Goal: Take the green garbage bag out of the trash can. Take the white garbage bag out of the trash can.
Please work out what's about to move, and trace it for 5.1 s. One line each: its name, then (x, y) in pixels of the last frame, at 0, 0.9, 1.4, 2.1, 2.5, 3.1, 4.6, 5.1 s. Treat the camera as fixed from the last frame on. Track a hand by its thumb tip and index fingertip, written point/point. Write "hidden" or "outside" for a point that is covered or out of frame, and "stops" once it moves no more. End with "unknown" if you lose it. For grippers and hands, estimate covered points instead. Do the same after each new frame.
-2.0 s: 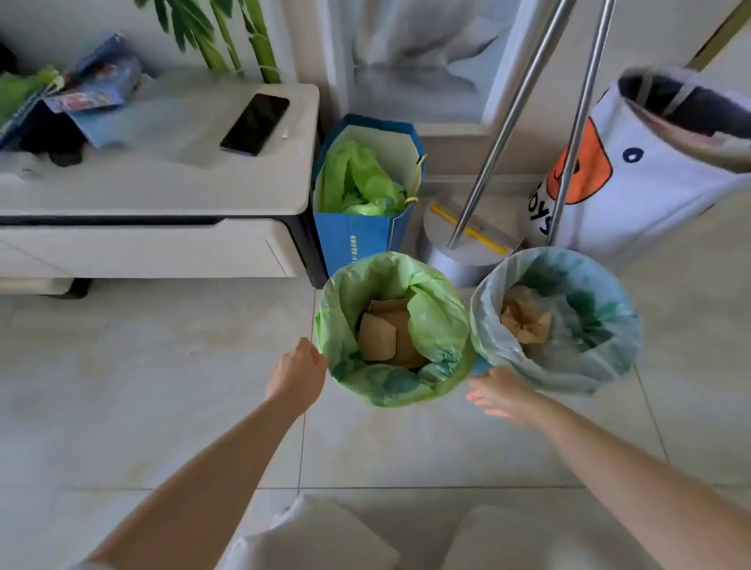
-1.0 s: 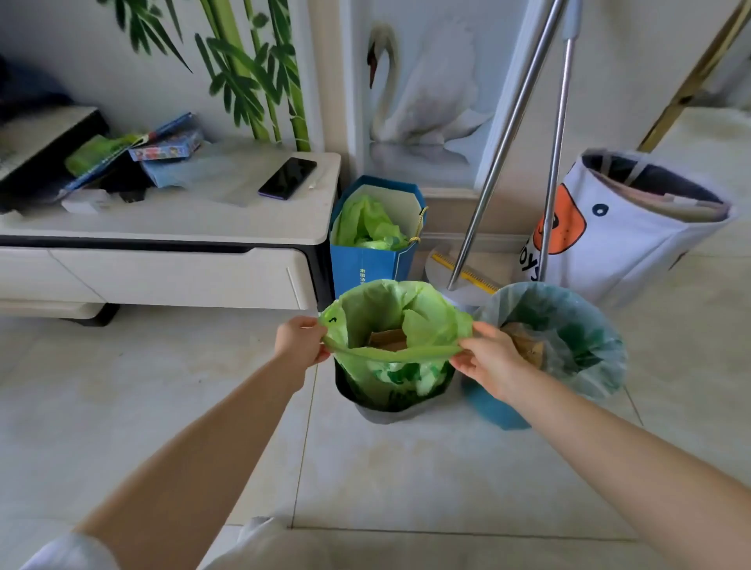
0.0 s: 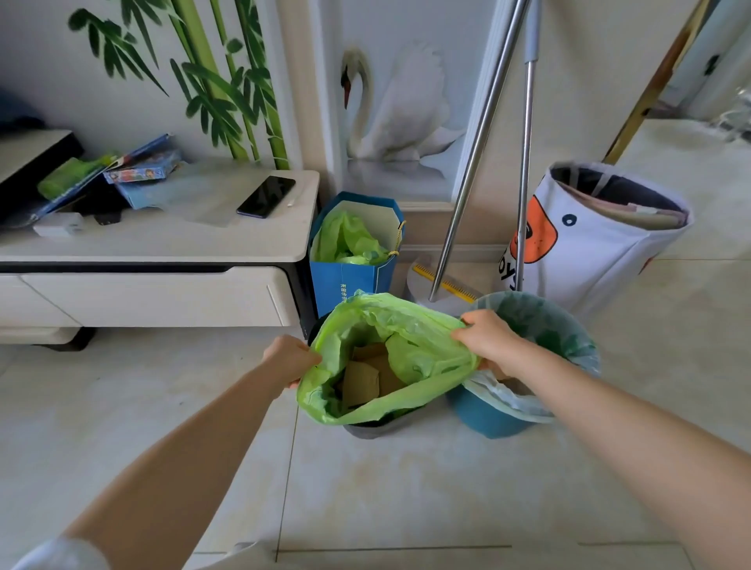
green lemon-print garbage bag: (385, 358) (389, 272) (416, 360) (394, 506) (389, 494) (391, 479) (368, 467) (368, 467)
left hand: (317, 359)/(314, 366) (209, 178)/(226, 186) (58, 233)/(74, 244) (192, 529)/(205, 542) (200, 530)/(213, 541) (338, 430)/(353, 425) (477, 309)/(477, 303) (445, 308)/(449, 295)
right hand: (454, 332)/(453, 337) (616, 153)/(594, 170) outside (610, 512)/(592, 518) (556, 501)/(550, 508) (567, 438)/(564, 446) (602, 369)/(601, 356) (646, 411)/(642, 384)

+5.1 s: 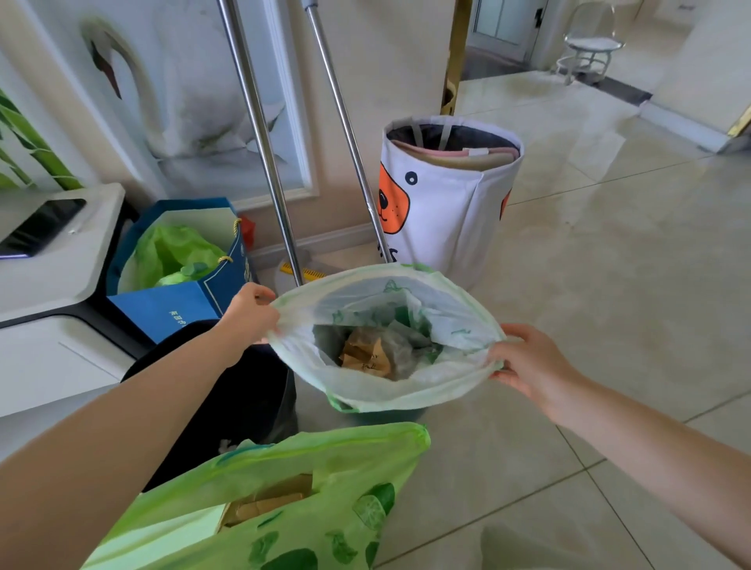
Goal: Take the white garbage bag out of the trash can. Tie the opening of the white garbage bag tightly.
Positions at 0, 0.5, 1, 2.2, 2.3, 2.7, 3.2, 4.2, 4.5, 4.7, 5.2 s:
white drawstring garbage bag: (387, 338) (384, 318) (382, 262) hidden hidden outside outside outside outside outside outside
left hand: (270, 314)/(276, 297) (303, 266)/(310, 273) (239, 179)/(240, 180) outside outside outside outside/(206, 540) outside outside outside (419, 569)/outside
right hand: (486, 365)/(484, 335) (471, 294)/(464, 289) (540, 165)/(522, 156) outside outside (629, 562)/outside (574, 522)/(574, 476) (452, 504)/(454, 494) (467, 487)/(461, 491) (475, 468)/(469, 475) (519, 464)/(509, 487)

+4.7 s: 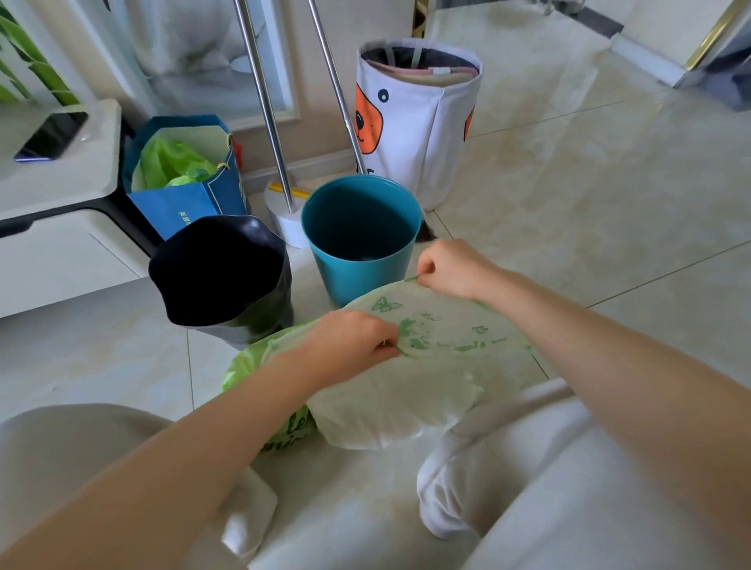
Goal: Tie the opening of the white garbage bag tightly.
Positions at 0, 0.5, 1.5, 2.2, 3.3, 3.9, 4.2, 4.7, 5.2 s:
white drawstring garbage bag: (399, 370) (398, 366) (410, 362) (461, 330) (449, 343) (437, 343) (435, 349) (438, 360) (429, 360)
left hand: (401, 347)/(394, 345) (374, 245)/(378, 252) (394, 287)/(407, 259) (454, 260)/(435, 285) (439, 275)/(430, 277) (395, 260)/(399, 262) (421, 278)/(416, 296) (441, 293)/(447, 312) (424, 293)/(425, 312)
right hand: (423, 276)/(420, 284) (427, 199)/(421, 207) (416, 231)/(417, 244) (449, 135)/(453, 138) (404, 174)/(385, 170) (496, 159)/(488, 172) (470, 161)/(463, 172) (417, 209)/(404, 199) (434, 281)/(434, 294)

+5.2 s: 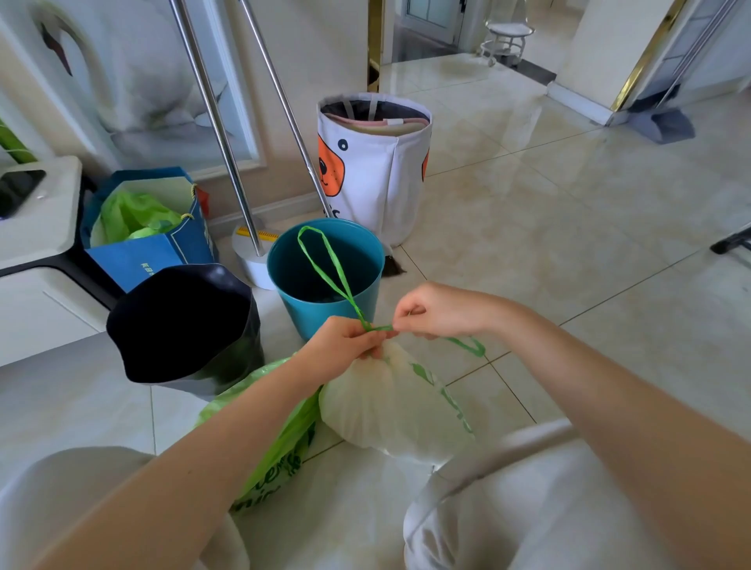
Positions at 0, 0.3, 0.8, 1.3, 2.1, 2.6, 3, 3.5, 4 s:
left hand: (385, 335)/(387, 354) (379, 328)/(391, 327) (374, 340)/(380, 333) (362, 342)/(350, 335) (358, 349)/(350, 345) (359, 338)/(360, 342) (360, 340)/(363, 346) (359, 377)/(365, 375) (317, 411)/(311, 404)
right hand: (393, 323)/(394, 335) (411, 340)/(413, 356) (382, 339)/(370, 338) (374, 339)/(367, 342) (369, 335)/(362, 335) (379, 326)/(393, 340) (407, 299)/(401, 305) (432, 298)/(423, 310) (414, 302)/(414, 306)

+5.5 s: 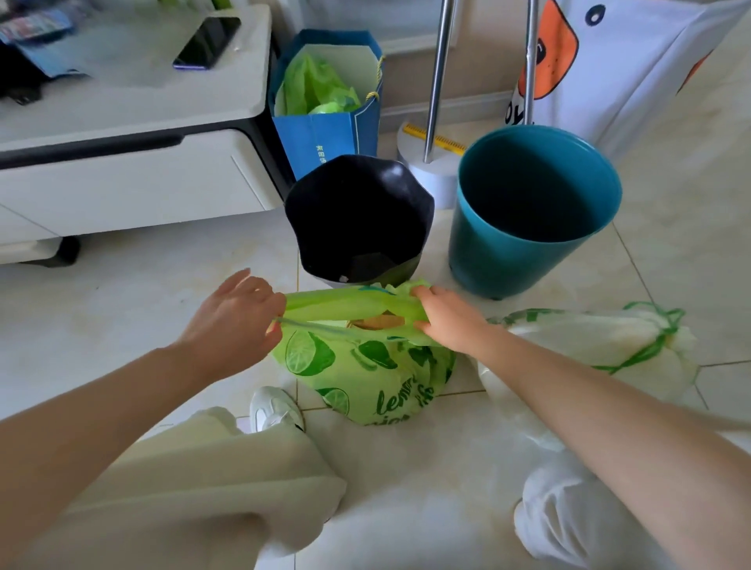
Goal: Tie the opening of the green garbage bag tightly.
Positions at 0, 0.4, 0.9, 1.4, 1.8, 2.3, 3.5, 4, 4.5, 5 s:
green lemon-print garbage bag: (366, 350) (361, 349) (357, 353) (354, 441) (421, 558) (465, 555) (470, 564) outside hidden hidden
left hand: (271, 325)/(268, 320) (351, 368)/(364, 353) (367, 346)/(358, 339) (354, 355)/(358, 354) (369, 388)/(384, 387) (391, 398)/(399, 394) (406, 404)/(406, 374) (390, 345)/(393, 349) (365, 250)/(379, 250) (407, 231)/(418, 226)
right hand: (416, 323)/(415, 297) (391, 315)/(394, 299) (378, 301)/(375, 290) (417, 299)/(419, 305) (457, 334)/(463, 342) (465, 320)/(475, 329) (413, 372)/(432, 399) (429, 345)/(449, 365) (485, 191)/(474, 153) (445, 207)/(444, 221)

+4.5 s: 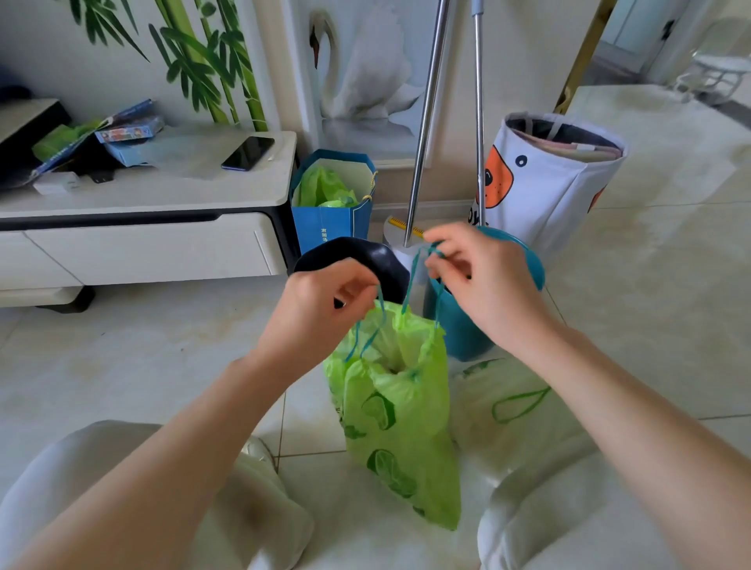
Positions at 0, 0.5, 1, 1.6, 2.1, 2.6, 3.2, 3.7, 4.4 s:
green lemon-print garbage bag: (397, 405) (409, 409) (413, 416) (431, 432) (433, 444) (400, 465) (422, 437) (423, 438) (410, 448)
left hand: (364, 290)/(372, 291) (388, 279)/(394, 277) (394, 294)/(394, 295) (437, 328)/(414, 298) (417, 339)/(415, 354) (408, 377)/(402, 359) (394, 337)/(395, 349) (419, 353)/(418, 372) (429, 363)/(420, 388)
right hand: (432, 262)/(426, 242) (409, 269)/(409, 276) (404, 307)/(399, 298) (399, 286)/(378, 259) (455, 262)/(436, 232) (425, 266)/(406, 247) (453, 263)/(438, 248) (456, 269)/(439, 270) (423, 355)/(446, 375)

